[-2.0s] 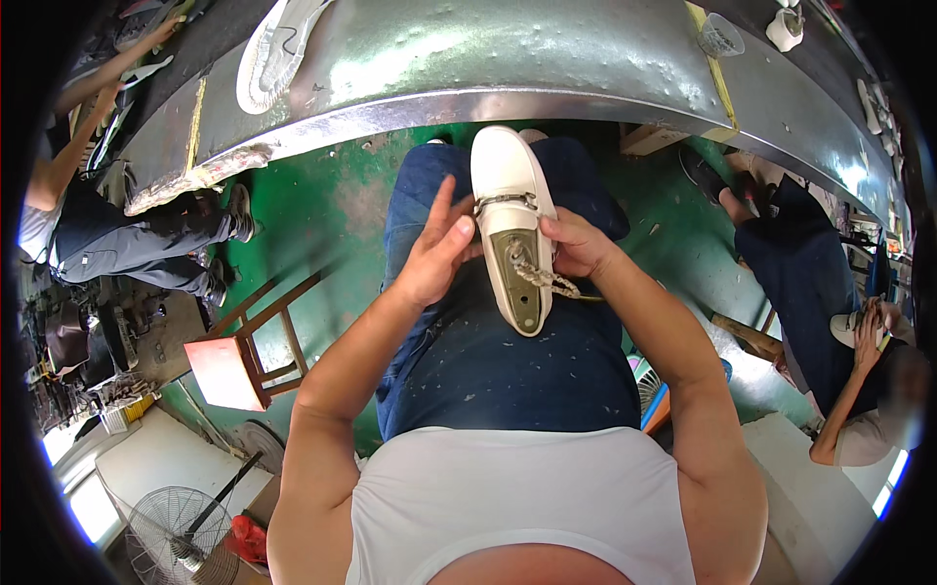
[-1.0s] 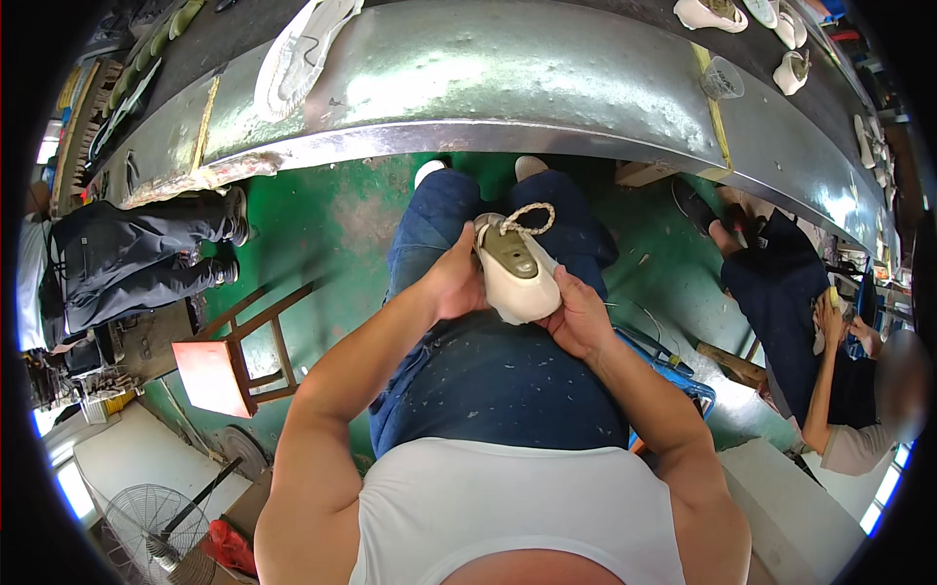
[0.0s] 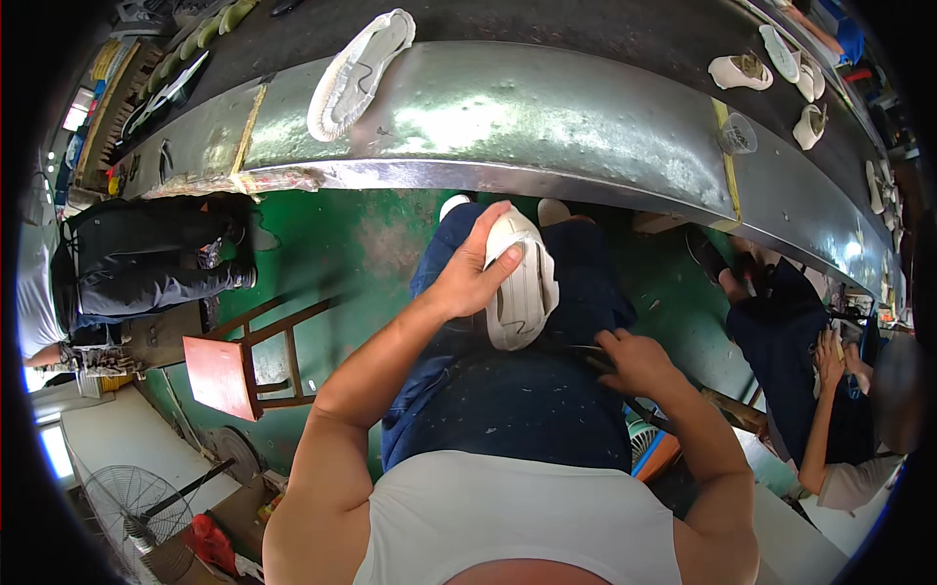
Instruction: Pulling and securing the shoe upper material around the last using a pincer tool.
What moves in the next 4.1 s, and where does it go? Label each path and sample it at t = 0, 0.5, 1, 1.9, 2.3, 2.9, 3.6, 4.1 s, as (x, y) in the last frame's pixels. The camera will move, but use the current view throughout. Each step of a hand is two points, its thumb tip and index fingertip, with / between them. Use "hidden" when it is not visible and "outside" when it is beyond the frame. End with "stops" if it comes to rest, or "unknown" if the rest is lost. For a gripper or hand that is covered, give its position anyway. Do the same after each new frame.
cream loafer on a green last: (520, 282) (520, 286) (518, 286) (539, 297) (523, 276) (526, 278) (564, 281) (567, 272)
metal lasting pincers: (597, 355) (559, 289) (551, 270) (555, 323) (556, 348) stops
left hand: (519, 251)/(501, 198) (517, 233)/(515, 209) (514, 238)/(518, 211) (552, 295)/(520, 234) (503, 239)/(516, 233) (535, 244)/(526, 232) (587, 347)/(600, 262) (571, 287)/(596, 258)
right hand: (606, 375)/(605, 346) (558, 320)/(548, 316) (551, 292)/(557, 290) (561, 261)/(527, 260) (538, 242)/(530, 235) (545, 234)/(533, 240) (592, 227)/(559, 242) (561, 268)/(549, 288)

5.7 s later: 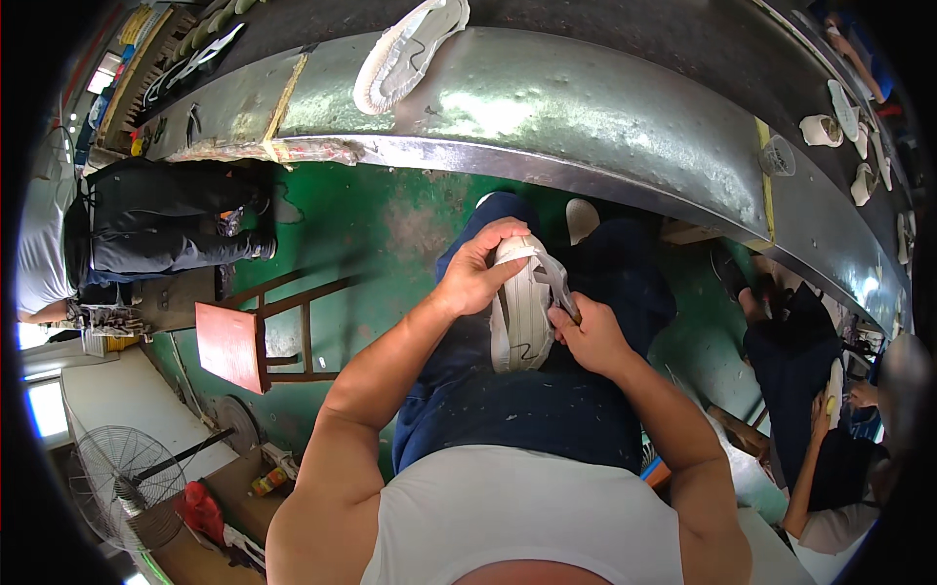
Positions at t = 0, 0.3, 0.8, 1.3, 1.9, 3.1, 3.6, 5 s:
cream loafer on a green last: (521, 304) (521, 312) (505, 283) (532, 308) (579, 316) (580, 298) (587, 296) (571, 291)
metal lasting pincers: (561, 291) (559, 304) (586, 314) (574, 255) (663, 313) (600, 314) (613, 303) (591, 305)
left hand: (520, 262)/(527, 233) (521, 280)/(531, 245) (496, 225)/(490, 204) (508, 278)/(496, 246) (538, 349)/(529, 317) (563, 285)/(552, 289) (572, 295)/(557, 297) (578, 255)/(586, 257)
right hand: (550, 314)/(557, 319) (564, 337)/(576, 332) (575, 351)/(586, 339) (559, 290)/(569, 274) (653, 337)/(648, 325) (595, 339)/(589, 342) (622, 336)/(628, 332) (581, 316)/(581, 331)

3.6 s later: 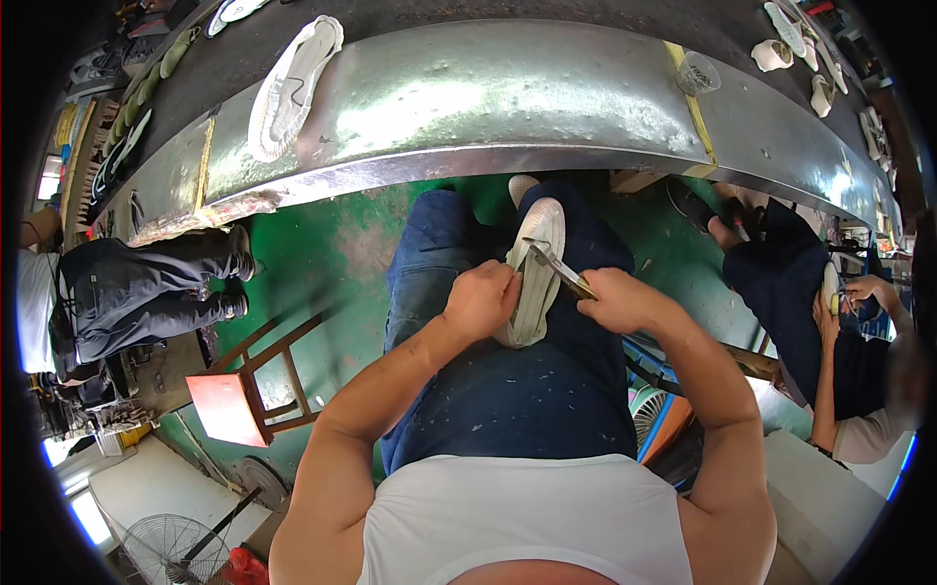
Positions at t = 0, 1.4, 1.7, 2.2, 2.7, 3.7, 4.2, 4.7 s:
cream loafer on a green last: (533, 273) (517, 272) (520, 277) (524, 280) (525, 278) (535, 275) (532, 272) (527, 255)
metal lasting pincers: (564, 272) (544, 279) (576, 279) (548, 247) (543, 295) (566, 325) (541, 285) (616, 289)
left hand: (516, 276)/(504, 282) (513, 234)/(526, 233) (530, 240)/(532, 241) (537, 250)/(535, 245) (538, 248)/(541, 247) (534, 289)/(514, 245) (527, 316)/(500, 260) (471, 219)/(526, 221)
right hand: (581, 304)/(587, 298) (535, 294)/(540, 308) (576, 296)/(576, 312) (559, 254)/(573, 267) (569, 310)/(575, 302) (578, 342)/(593, 335) (556, 295)/(571, 298) (622, 282)/(601, 301)

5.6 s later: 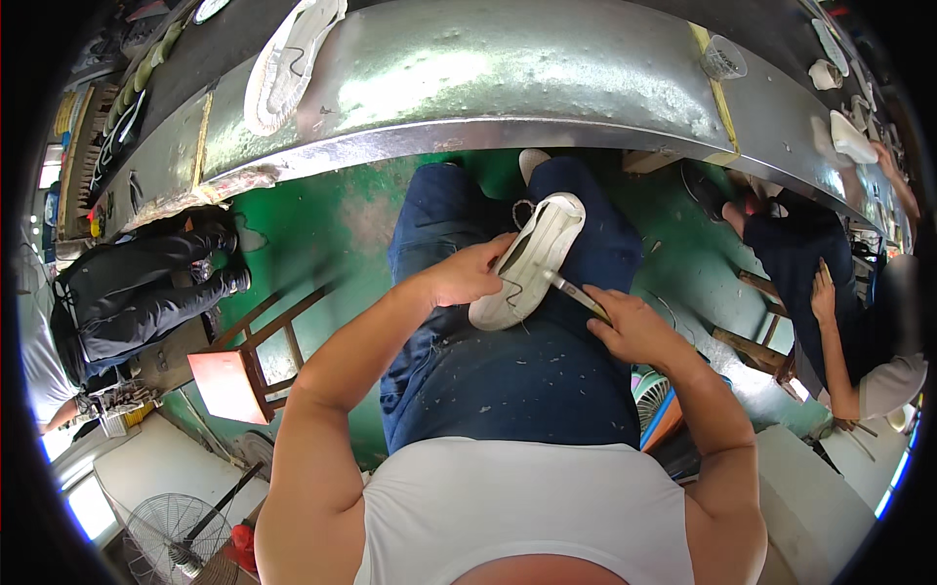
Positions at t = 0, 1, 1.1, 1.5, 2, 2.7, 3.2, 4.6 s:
cream loafer on a green last: (529, 262) (540, 258) (541, 260) (555, 255) (548, 260) (537, 254) (504, 183) outside
metal lasting pincers: (577, 295) (576, 271) (579, 271) (601, 286) (586, 267) (580, 319) (570, 309) (570, 309)
left hand: (499, 283)/(528, 243) (513, 262)/(513, 241) (521, 268)/(519, 239) (538, 291)/(560, 258) (526, 276)/(512, 242) (538, 275)/(524, 224) (492, 187)/(443, 110) outside
right hand: (592, 322)/(591, 294) (598, 298)/(592, 266) (601, 293)/(596, 266) (614, 311)/(618, 295) (595, 289)/(604, 276) (601, 322)/(605, 292) (550, 210)/(529, 147) outside

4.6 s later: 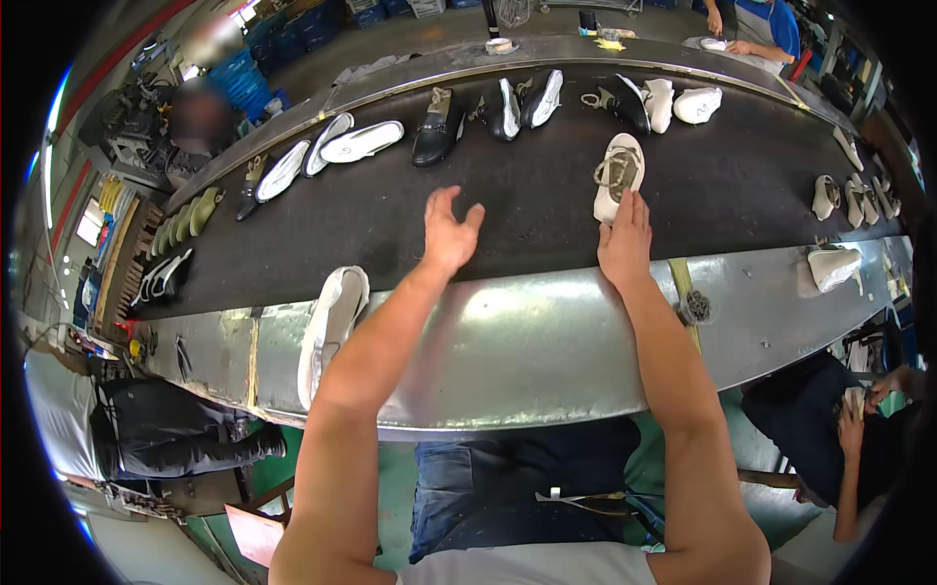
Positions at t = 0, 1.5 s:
cream loafer on a green last: (619, 177) (608, 199)
black loafer with white underside: (436, 127) (356, 331)
left hand: (476, 208)/(455, 191) (367, 374)/(342, 346)
right hand: (606, 222)/(631, 188) (547, 376)/(547, 367)

